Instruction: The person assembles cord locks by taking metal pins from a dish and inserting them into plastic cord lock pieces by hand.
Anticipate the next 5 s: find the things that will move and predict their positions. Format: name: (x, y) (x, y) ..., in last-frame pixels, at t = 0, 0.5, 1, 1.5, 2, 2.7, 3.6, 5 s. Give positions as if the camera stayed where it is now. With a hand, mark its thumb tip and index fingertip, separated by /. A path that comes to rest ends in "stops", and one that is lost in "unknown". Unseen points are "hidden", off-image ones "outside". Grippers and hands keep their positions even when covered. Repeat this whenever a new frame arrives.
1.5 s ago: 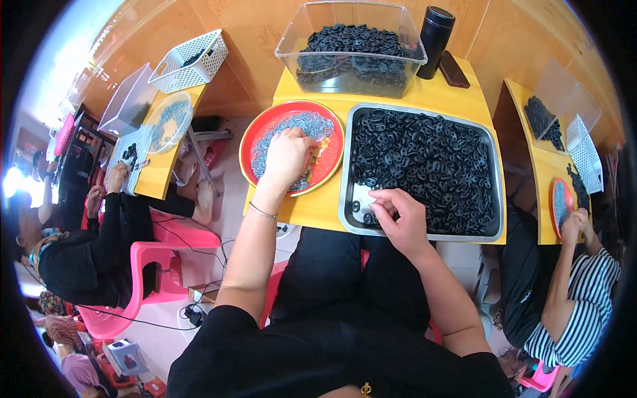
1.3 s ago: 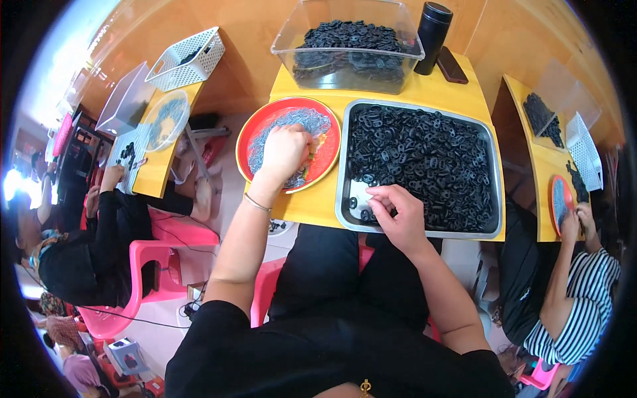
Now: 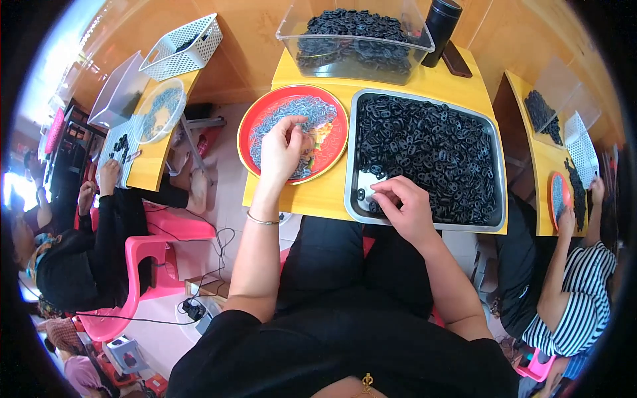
small metal pin: (304, 131) (308, 129) (315, 126) (329, 133) (319, 134) (337, 147) (372, 157) (383, 181)
left hand: (303, 125)/(306, 119) (307, 128)/(309, 118) (315, 127)/(316, 128) (326, 130)/(330, 134) (320, 127)/(319, 142) (336, 144)/(340, 137) (368, 154)/(371, 150) (381, 180)/(381, 181)
right hand: (381, 193)/(380, 186) (381, 194)/(381, 187) (381, 193)/(379, 186) (342, 142)/(345, 132) (329, 139)/(329, 133) (344, 146)/(343, 152) (390, 198)/(387, 192) (391, 189)/(394, 180)

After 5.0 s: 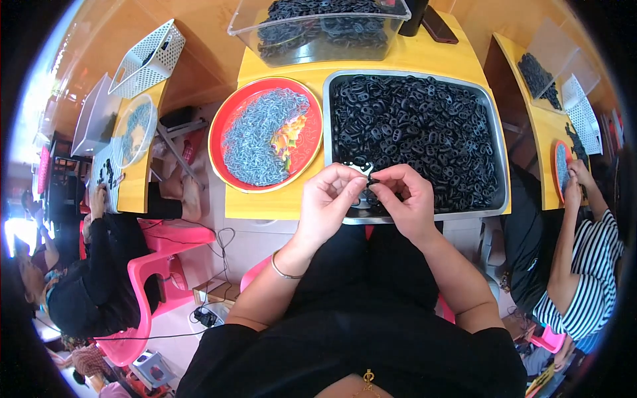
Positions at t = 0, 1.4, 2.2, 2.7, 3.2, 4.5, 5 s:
small black cord lock insert: (372, 181) (382, 172) (381, 171) (377, 174) (375, 175) hidden hidden
black oval cord lock body: hidden hidden (367, 172) (365, 169) (367, 170) (368, 182) (365, 187)
left hand: (363, 176)/(364, 178) (349, 188)/(354, 175) (364, 173)/(372, 156) (360, 173)/(363, 155) (361, 173)/(364, 157) (363, 178)/(360, 157) (360, 183)/(358, 161)
right hand: (376, 184)/(378, 174) (384, 174)/(386, 165) (384, 176)/(383, 164) (380, 179)/(379, 167) (379, 179)/(382, 165) (367, 195)/(368, 168) (367, 200)/(365, 172)

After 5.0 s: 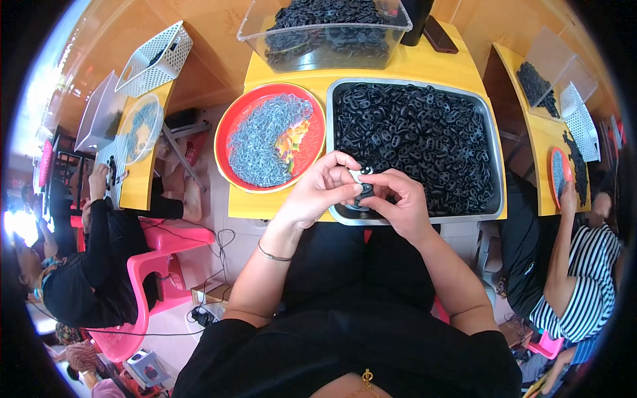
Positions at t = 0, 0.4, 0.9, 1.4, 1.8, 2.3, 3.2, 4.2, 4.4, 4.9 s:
left hand: (361, 185)/(359, 165) (359, 183)/(359, 160) (360, 182)/(357, 164) (363, 182)/(360, 175) (362, 185)/(355, 170) (358, 190)/(354, 169) (361, 190)/(359, 170) (286, 6)/outside (370, 104)/(423, 56) unknown
right hand: (366, 202)/(365, 175) (368, 198)/(364, 174) (373, 191)/(368, 167) (369, 196)/(366, 170) (368, 197)/(368, 175) (364, 202)/(362, 182) (366, 201)/(365, 183) (364, 186)/(362, 168) (365, 188)/(364, 171) (358, 187)/(357, 175)

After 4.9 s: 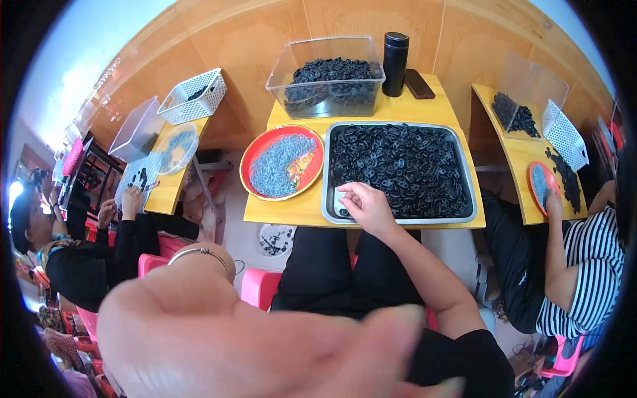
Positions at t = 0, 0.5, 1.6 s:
left hand: outside (301, 242)/(203, 250) (307, 171)/(300, 149)

